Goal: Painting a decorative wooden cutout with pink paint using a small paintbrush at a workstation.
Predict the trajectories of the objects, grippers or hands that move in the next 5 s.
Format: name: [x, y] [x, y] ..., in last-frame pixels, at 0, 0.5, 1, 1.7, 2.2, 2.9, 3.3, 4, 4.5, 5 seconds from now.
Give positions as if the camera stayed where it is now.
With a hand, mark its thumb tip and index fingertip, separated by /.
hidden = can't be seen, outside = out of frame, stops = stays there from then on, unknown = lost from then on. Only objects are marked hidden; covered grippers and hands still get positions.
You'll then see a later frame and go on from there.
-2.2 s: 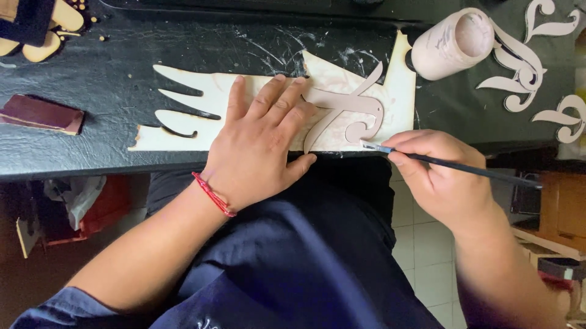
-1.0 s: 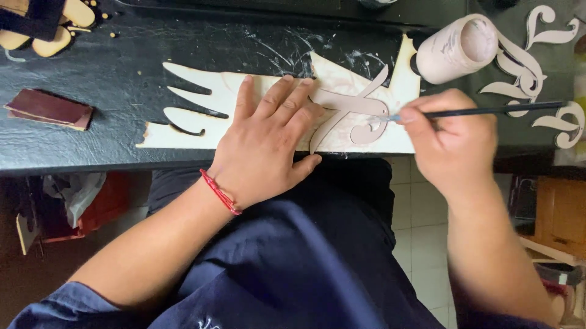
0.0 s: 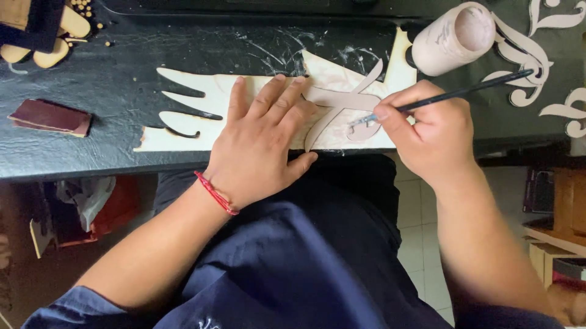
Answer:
thin black-handled paintbrush: [440, 98] [441, 105] [459, 105] [488, 116] [478, 106] [459, 123] [468, 124] [484, 106] [497, 110] [490, 97]
right hand: [380, 103]/[386, 107] [384, 107]/[395, 116] [404, 104]/[412, 112] [460, 100]/[457, 116] [418, 99]/[426, 108] [400, 118]/[400, 123] [403, 124]/[410, 127] [417, 107]/[432, 111] [425, 114]/[438, 115] [426, 98]/[436, 99]

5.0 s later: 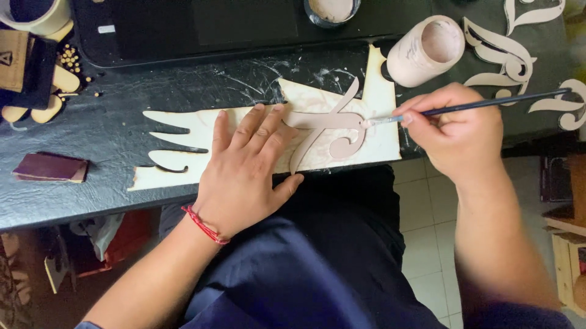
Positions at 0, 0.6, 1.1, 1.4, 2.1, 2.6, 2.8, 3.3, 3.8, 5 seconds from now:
thin black-handled paintbrush: [465, 107] [411, 100] [410, 80] outside [518, 22] outside [486, 120] [433, 134] [433, 126] [441, 129]
right hand: [404, 111]/[413, 112] [361, 109]/[367, 106] [357, 94]/[364, 90] [567, 4]/[584, 9] [463, 28]/[477, 31] [577, 51]/[566, 67] [447, 105]/[449, 107] [392, 112]/[403, 115] [392, 105]/[402, 110] [398, 104]/[408, 109]

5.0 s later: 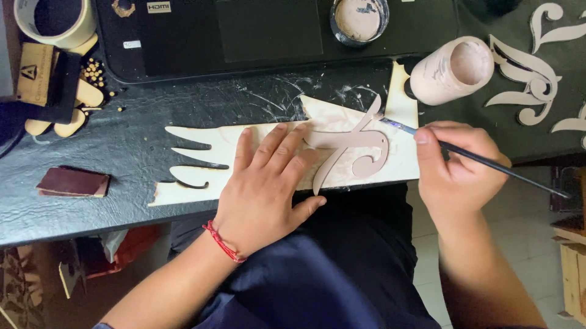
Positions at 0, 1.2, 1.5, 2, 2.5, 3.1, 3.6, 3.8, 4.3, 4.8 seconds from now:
thin black-handled paintbrush: [469, 155] [458, 149] [498, 151] [476, 151] [477, 114] [473, 147] [410, 178] [409, 176] [401, 175] [461, 175]
pink ornate wooden letter cutout: [350, 140] [350, 142] [349, 156] stops
left hand: [323, 201]/[320, 151] [321, 203]/[319, 155] [323, 222]/[322, 153] stops
right hand: [423, 127]/[434, 133] [412, 129]/[419, 135] [464, 134]/[466, 137] [424, 131]/[431, 137] [419, 109]/[425, 121] [427, 125]/[441, 135] [390, 158]/[399, 167] [400, 169]/[400, 166] [394, 182]/[395, 172] [452, 180]/[456, 159]

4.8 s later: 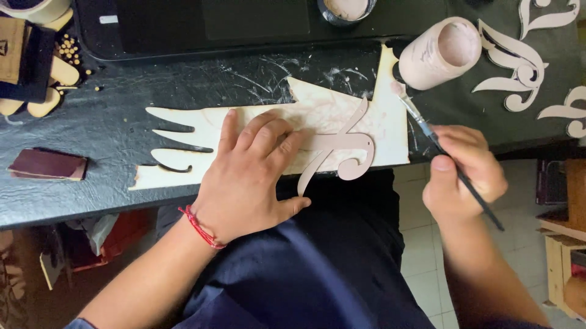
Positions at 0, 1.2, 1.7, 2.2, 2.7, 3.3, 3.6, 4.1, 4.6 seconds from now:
thin black-handled paintbrush: [447, 156] [453, 71] [456, 69] [448, 120] [453, 116] [445, 117] [461, 111] [460, 123] [450, 159]
right hand: [437, 160]/[441, 141] [402, 79]/[410, 82] [399, 79]/[409, 81] [398, 107]/[406, 106] [397, 116]/[398, 121] [399, 100]/[406, 102] [404, 109]/[409, 112] [409, 102]/[417, 103] [394, 135]/[403, 135]

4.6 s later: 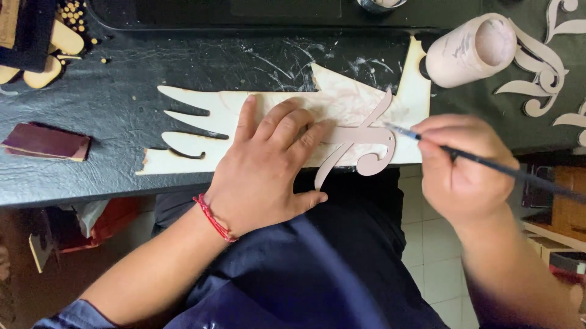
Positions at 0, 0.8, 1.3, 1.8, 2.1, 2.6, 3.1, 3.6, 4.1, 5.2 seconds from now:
thin black-handled paintbrush: [483, 163] outside outside [565, 29] outside [581, 101] [479, 144] [445, 138] [443, 142] [462, 151]
pink ornate wooden letter cutout: [354, 135] [361, 125] [361, 125] [361, 125] [362, 126] [363, 123] [361, 122] stops
left hand: [328, 200]/[330, 120] [339, 195]/[317, 120] [333, 181]/[316, 121] [333, 179]/[319, 123] [332, 178]/[320, 123] [329, 173]/[319, 120] [303, 157]/[311, 113] [326, 198]/[327, 174] [326, 187]/[328, 163] [327, 182]/[321, 165]
right hand: [425, 133]/[433, 134] outside/[585, 24] [535, 19]/[553, 17] [516, 27]/[533, 32] [550, 20]/[562, 32] outside [461, 132]/[472, 134] [409, 120]/[422, 125] [400, 123]/[413, 129] [430, 131]/[447, 140]

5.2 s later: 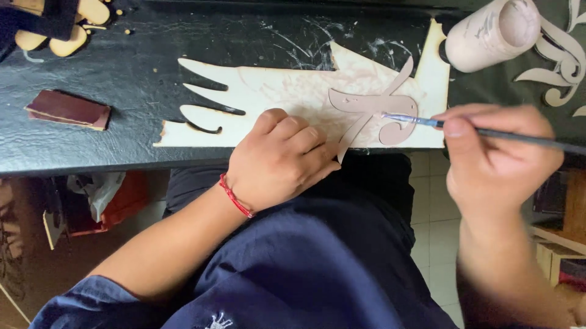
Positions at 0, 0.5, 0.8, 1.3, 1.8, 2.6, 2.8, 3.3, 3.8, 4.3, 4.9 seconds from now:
thin black-handled paintbrush: [485, 133] [479, 150] [480, 140] [472, 155] [477, 154] [469, 156] [461, 158] [447, 184] [456, 155] [438, 166] [443, 147]
left hand: [343, 164]/[337, 147] [343, 160]/[321, 151] [343, 161]/[321, 150] [344, 161]/[319, 151] [344, 160]/[314, 154] [310, 115]/[296, 102] [315, 89]/[320, 86] [331, 84]/[331, 91] [323, 86]/[320, 98] [323, 86]/[314, 99] [319, 86]/[303, 95]
right hand: [452, 112]/[469, 122] [432, 124]/[443, 132] [452, 118]/[463, 124] [431, 132]/[438, 140] [437, 128]/[445, 137] [433, 127]/[444, 142] [424, 129]/[435, 142] [403, 147]/[406, 160] [428, 130]/[438, 144] [388, 150]/[394, 160] [393, 121]/[405, 135]

